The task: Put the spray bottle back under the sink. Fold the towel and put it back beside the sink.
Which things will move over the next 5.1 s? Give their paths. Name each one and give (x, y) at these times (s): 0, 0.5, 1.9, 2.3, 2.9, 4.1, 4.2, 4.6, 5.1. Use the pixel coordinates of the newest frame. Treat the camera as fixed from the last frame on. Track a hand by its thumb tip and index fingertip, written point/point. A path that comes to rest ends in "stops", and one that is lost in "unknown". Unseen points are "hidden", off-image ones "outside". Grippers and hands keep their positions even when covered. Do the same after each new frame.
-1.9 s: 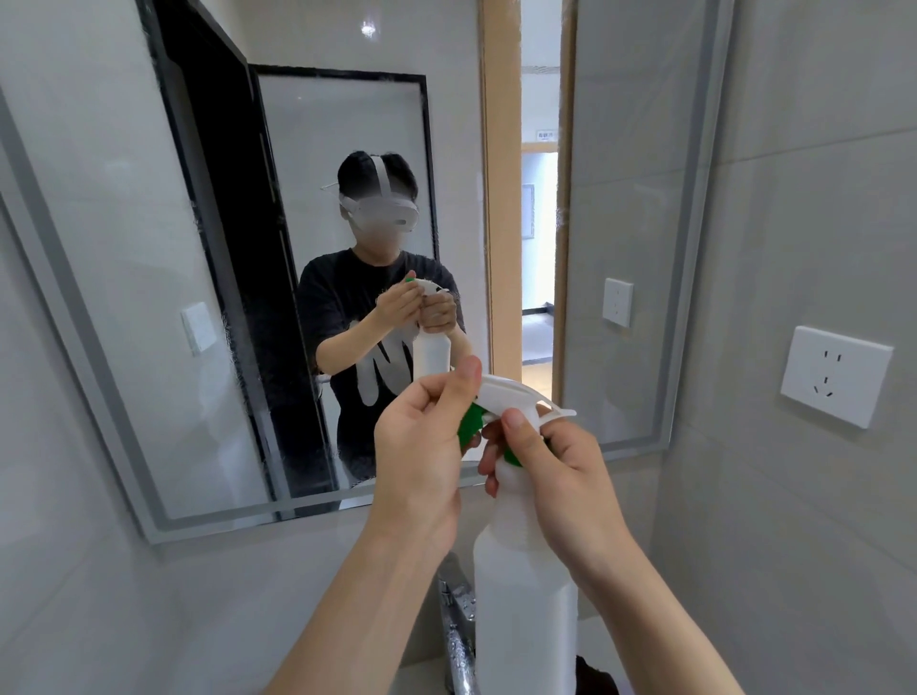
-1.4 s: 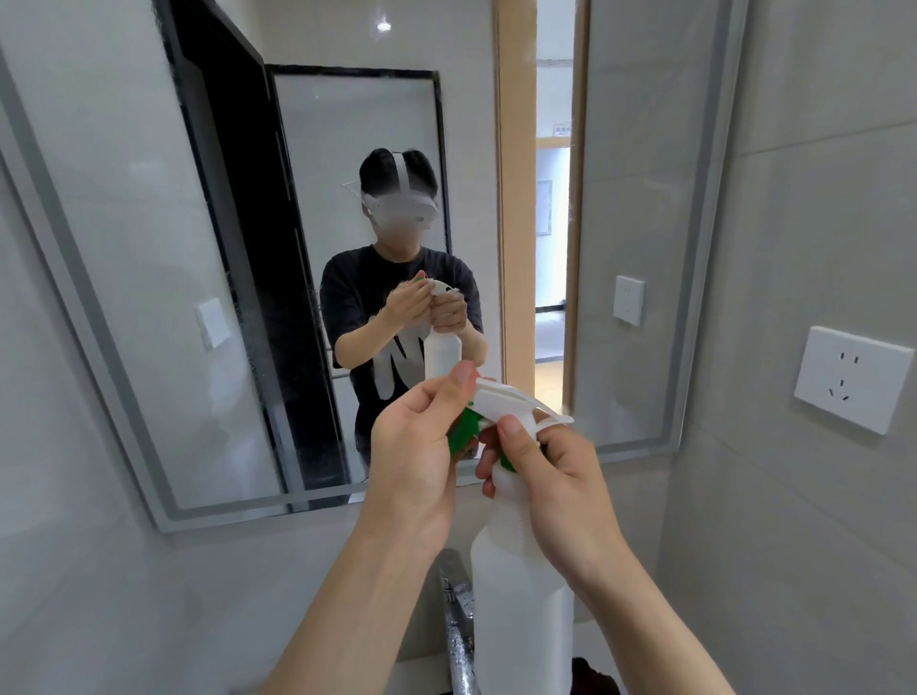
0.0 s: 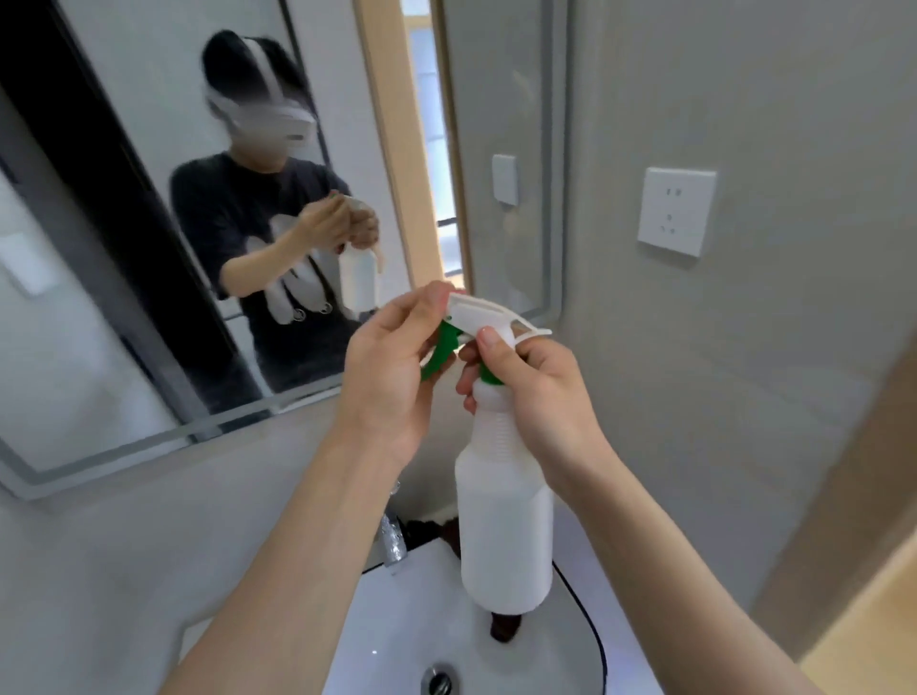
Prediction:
white spray bottle with green trigger: (502, 473) outside outside outside outside hidden hidden hidden hidden
brown towel: (447, 539) (447, 539) (447, 539) (447, 539) (447, 539) (447, 539) (447, 539) (447, 539) (502, 543)
left hand: (443, 290)/(457, 300) (515, 693)/(529, 587) outside outside outside outside outside (392, 638)/(410, 631) (493, 543)/(485, 539)
right hand: (480, 328)/(464, 362) (622, 628)/(574, 654) outside outside outside outside outside (510, 649)/(491, 644) (531, 526)/(528, 520)

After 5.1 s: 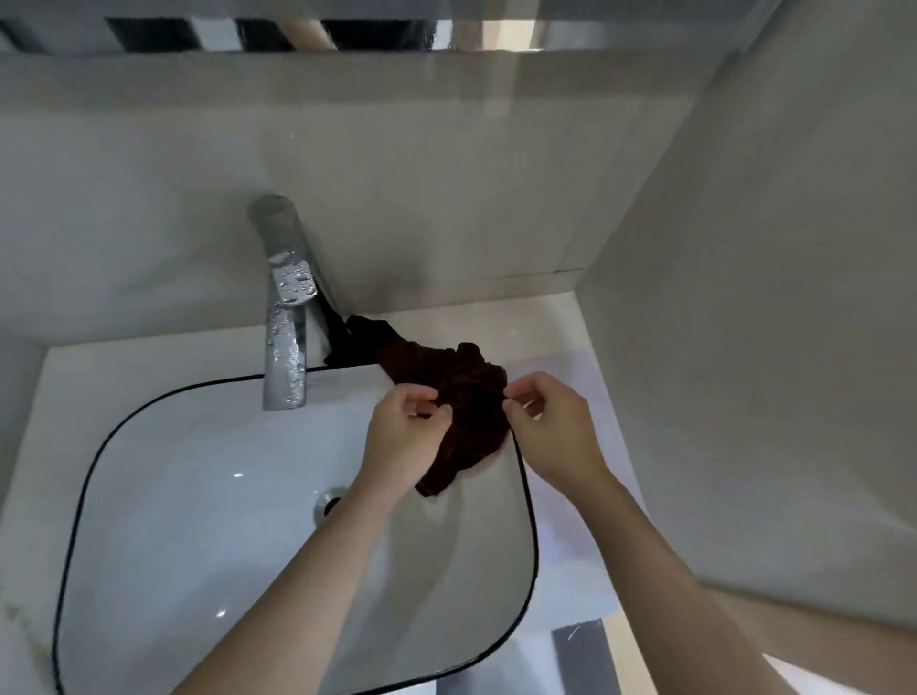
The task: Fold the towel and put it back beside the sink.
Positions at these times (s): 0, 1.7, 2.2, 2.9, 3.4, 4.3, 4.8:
brown towel: (461, 401) hidden (440, 202) (347, 306) (280, 8) outside hidden

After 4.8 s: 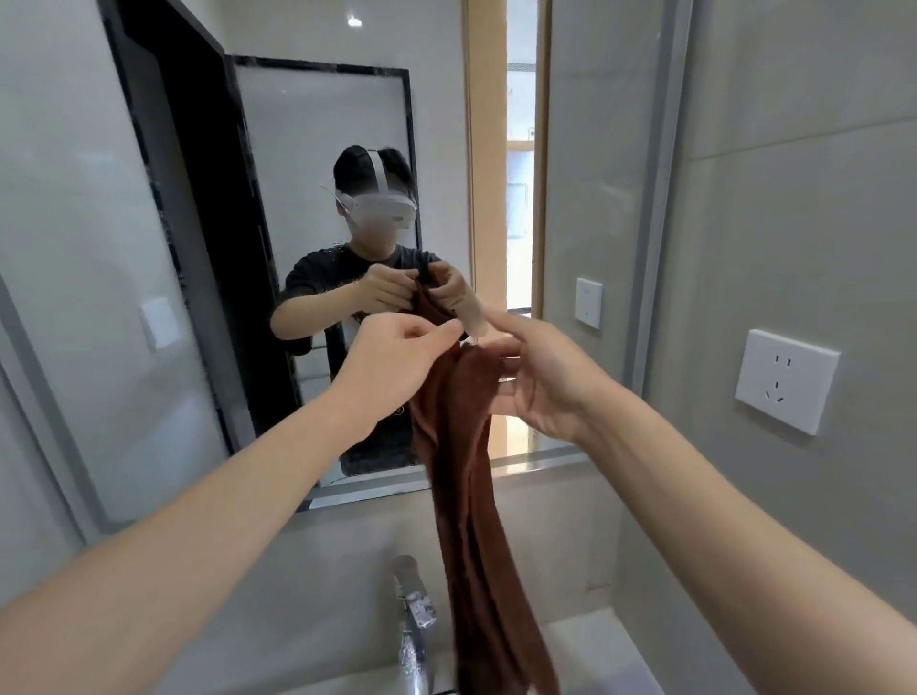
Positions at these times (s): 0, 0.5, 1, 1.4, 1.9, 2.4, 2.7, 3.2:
brown towel: (466, 509) (448, 470) (453, 494) (503, 504) (472, 503) (430, 496) (408, 506) (270, 533)
left hand: (462, 324)/(455, 357) (428, 393)/(466, 368) (385, 363)/(392, 350) (484, 486)/(491, 471) (442, 408)/(456, 403) (380, 443)/(364, 442) (376, 460)/(347, 400) (188, 488)/(188, 472)
right hand: (480, 319)/(463, 347) (487, 386)/(479, 349) (476, 343)/(471, 342) (511, 360)/(506, 375) (516, 463)/(476, 508) (492, 421)/(481, 434) (474, 416)/(468, 407) (311, 507)/(327, 422)

